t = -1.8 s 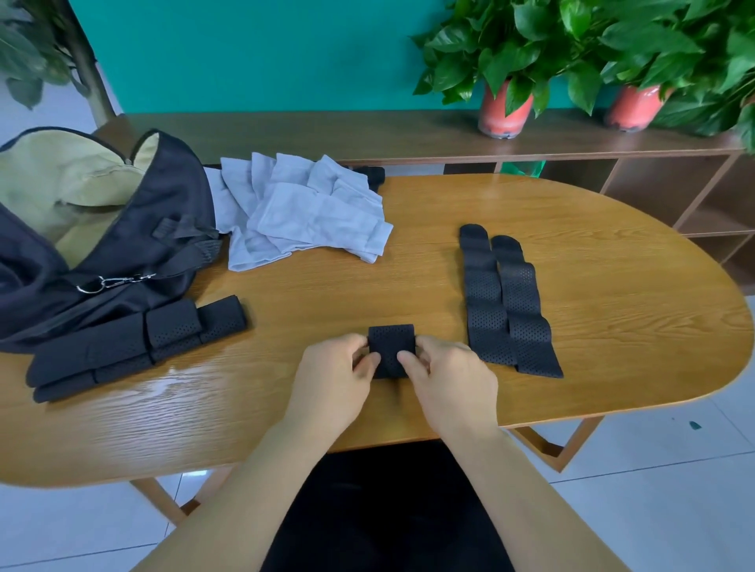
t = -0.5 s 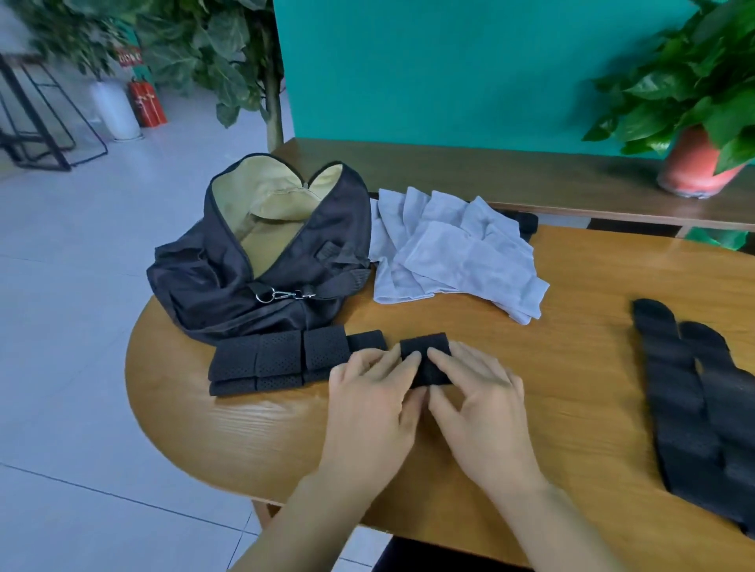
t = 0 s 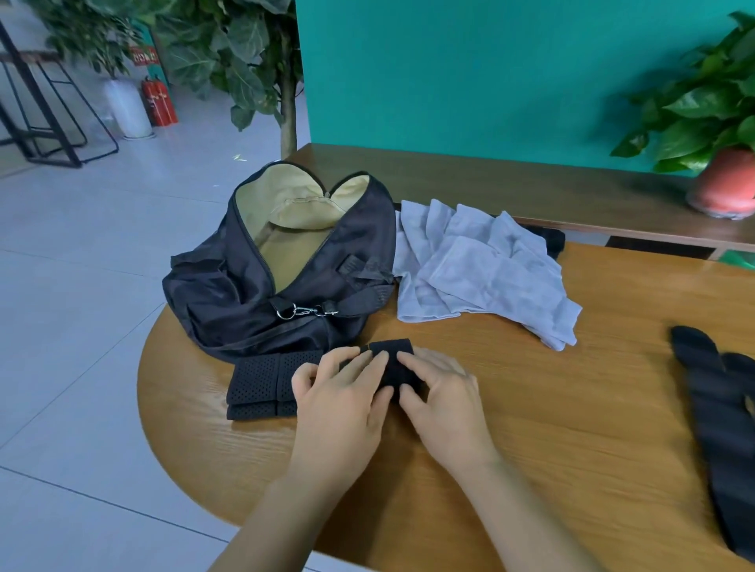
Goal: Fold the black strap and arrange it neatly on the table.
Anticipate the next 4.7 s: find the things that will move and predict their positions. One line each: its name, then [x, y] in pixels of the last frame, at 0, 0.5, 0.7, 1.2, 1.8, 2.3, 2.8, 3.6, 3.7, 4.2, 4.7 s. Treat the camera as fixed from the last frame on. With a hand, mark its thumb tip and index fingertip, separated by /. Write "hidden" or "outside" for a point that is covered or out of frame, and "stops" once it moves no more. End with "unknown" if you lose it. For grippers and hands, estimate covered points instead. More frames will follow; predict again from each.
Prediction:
black perforated strap: [722, 430] [722, 430] [722, 430] [722, 430] [710, 436] [631, 450] [631, 436] [644, 443] [638, 439] [637, 440] [631, 463]
left hand: [386, 386]/[383, 366] [333, 389]/[333, 362] [332, 389]/[333, 354] [509, 432]/[503, 400] outside/[750, 485] [669, 559]/[659, 515] [689, 563]/[667, 514] [678, 520]/[669, 439] [667, 503]/[653, 430] [639, 503]/[643, 466] outside/[638, 534]
right hand: [401, 383]/[393, 348] [384, 382]/[380, 351] [384, 379]/[378, 344] [534, 417]/[527, 378] outside [704, 547]/[649, 493] [686, 434]/[642, 386] [709, 532]/[708, 472] [698, 514]/[706, 466] [683, 533]/[681, 504] [693, 569]/[681, 538]

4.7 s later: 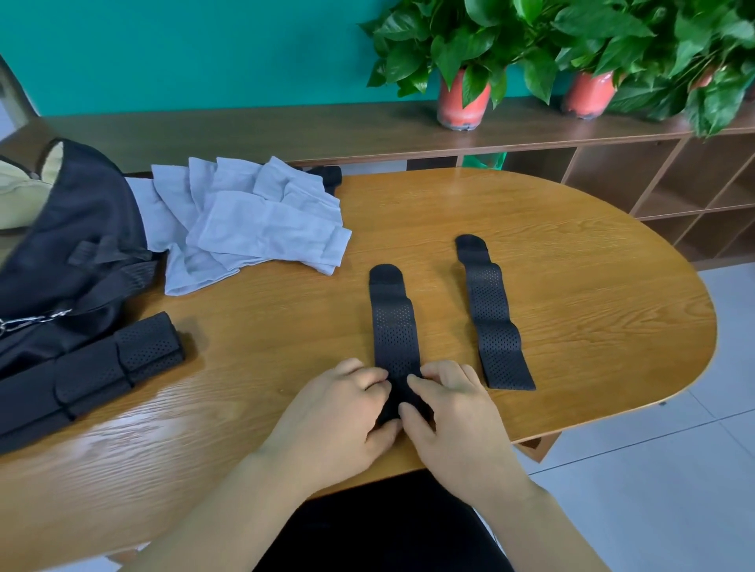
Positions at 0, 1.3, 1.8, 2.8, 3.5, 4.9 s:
black perforated strap: [395, 344] [387, 325] [390, 338] [384, 338] [382, 344] [376, 344]
left hand: [400, 422]/[386, 396] [384, 364]/[383, 340] [387, 389]/[391, 341] [377, 351]/[357, 378] [386, 378]/[391, 331] [343, 337]/[348, 342]
right hand: [409, 403]/[412, 385] [407, 364]/[411, 340] [418, 384]/[410, 382] [412, 342]/[408, 351] [392, 395]/[391, 354] [403, 328]/[403, 324]

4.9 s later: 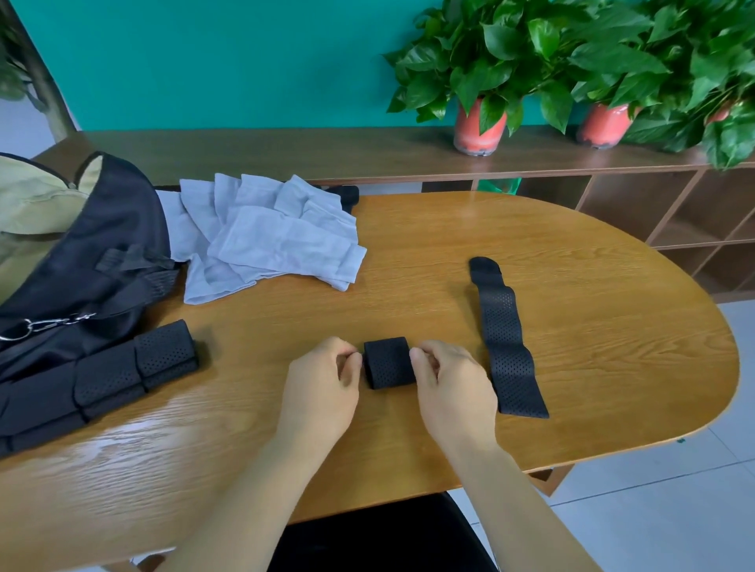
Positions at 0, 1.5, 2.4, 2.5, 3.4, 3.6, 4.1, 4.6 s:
black perforated strap: [388, 362] [113, 365] [73, 369] [54, 375] stops
black perforated strap: [504, 334] [504, 334] [504, 334] [504, 334] [501, 327] [495, 339] [418, 351] [421, 344]
left hand: [355, 354]/[360, 358] [56, 408]/[59, 364] [48, 392]/[69, 354] [100, 383]/[121, 348] [522, 375]/[523, 348] [507, 388]/[504, 348] [418, 417]/[418, 383] [435, 412]/[430, 382]
right hand: [416, 347]/[415, 344] [76, 398]/[73, 373] [112, 386]/[100, 350] [159, 369]/[147, 339] [522, 329]/[514, 305] [531, 337]/[521, 317] [438, 388]/[419, 369] [433, 317]/[417, 296]

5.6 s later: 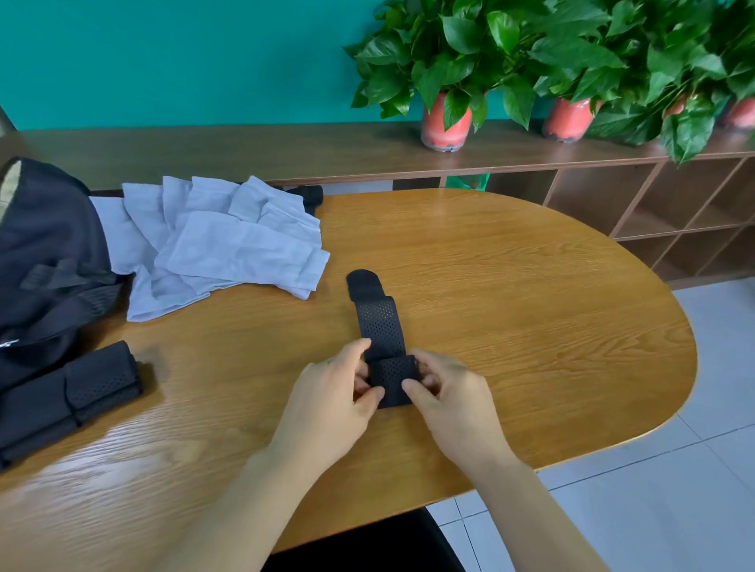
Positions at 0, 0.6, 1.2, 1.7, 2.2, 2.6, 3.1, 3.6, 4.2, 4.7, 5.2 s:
black perforated strap: [382, 342] [377, 343] [380, 367] [379, 354] [376, 348] [376, 369] [380, 369] [380, 356] [381, 356] [377, 395] [370, 372]
left hand: [386, 383]/[376, 329] [398, 399]/[388, 359] [370, 403]/[359, 423] [367, 369]/[358, 389] [370, 384]/[377, 370] [366, 426]/[377, 387] [366, 375]/[344, 401] [369, 360]/[356, 368] [384, 382]/[388, 337] [364, 409]/[383, 383] [353, 360]/[347, 380]
right hand: [405, 376]/[407, 338] [395, 395]/[400, 376] [410, 403]/[406, 407] [404, 364]/[406, 370] [409, 385]/[393, 378] [403, 430]/[386, 392] [405, 383]/[411, 402] [407, 361]/[404, 360] [401, 391]/[390, 348] [401, 423]/[387, 393] [392, 362]/[393, 366]

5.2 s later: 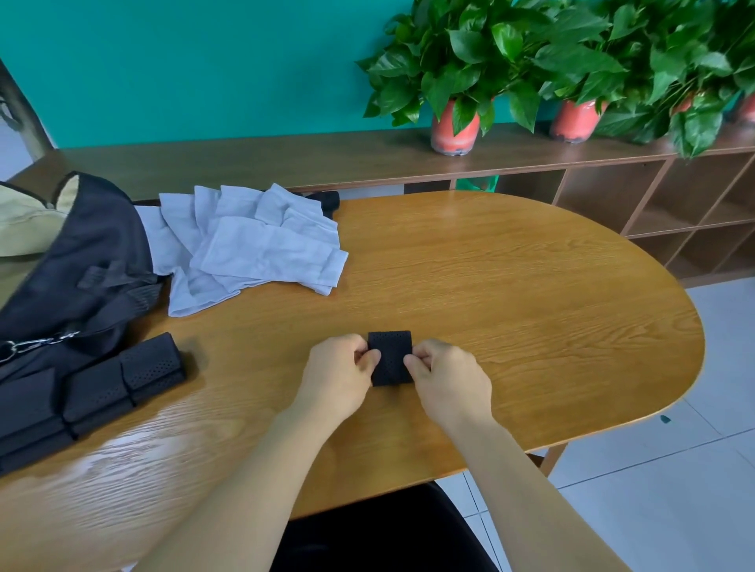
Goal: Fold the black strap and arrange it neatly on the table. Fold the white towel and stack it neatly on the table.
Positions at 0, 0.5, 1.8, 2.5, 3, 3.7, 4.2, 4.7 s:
black perforated strap: [390, 357] [389, 356] [164, 361] [89, 375] stops
white towel: [272, 251] [272, 251] [272, 251] [272, 251] [272, 251] [272, 251] [272, 251] [291, 271]
pile of white towels: [198, 229] [198, 229] [198, 229] [198, 229] [198, 229] [198, 229] [198, 229] [243, 250]
left hand: [374, 348]/[369, 366] [369, 342]/[367, 333] [147, 403]/[158, 366] [31, 424]/[34, 367] [26, 430]/[34, 373] [175, 292]/[187, 262] [250, 220]/[235, 191] [284, 243]/[259, 225]
right hand: [410, 349]/[411, 354] [413, 346]/[413, 332] [175, 385]/[166, 343] [83, 393]/[77, 342] [74, 406]/[62, 370] [261, 299]/[261, 270] [274, 225]/[283, 198] [286, 245]/[292, 222]

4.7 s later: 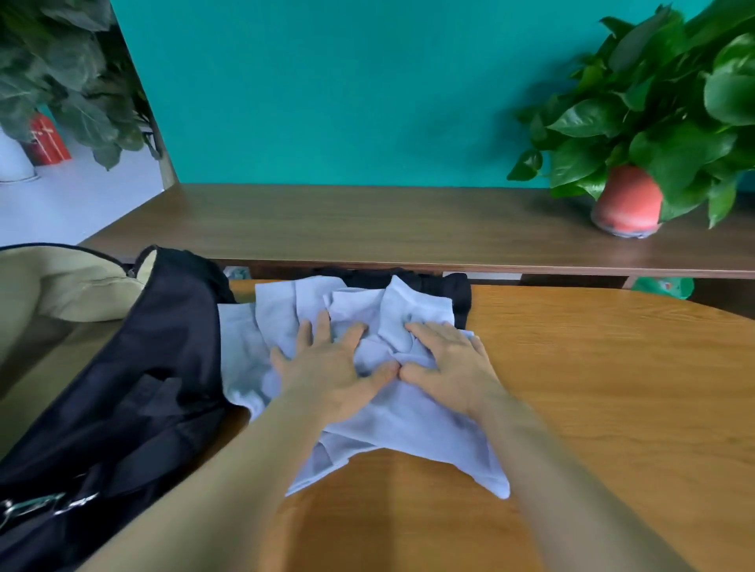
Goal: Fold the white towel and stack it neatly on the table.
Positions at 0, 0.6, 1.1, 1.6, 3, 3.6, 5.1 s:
white towel: [401, 419] [456, 481] [478, 495] [493, 495] outside outside outside
pile of white towels: [336, 348] [332, 396] stops
left hand: [395, 362]/[363, 321] [463, 428]/[400, 372] [440, 439]/[403, 376] [424, 433]/[421, 385] [698, 539]/outside [739, 562]/[704, 474] outside
right hand: [395, 362]/[405, 320] [459, 417]/[448, 362] [545, 448]/[533, 385] [583, 487]/[582, 424] outside outside outside

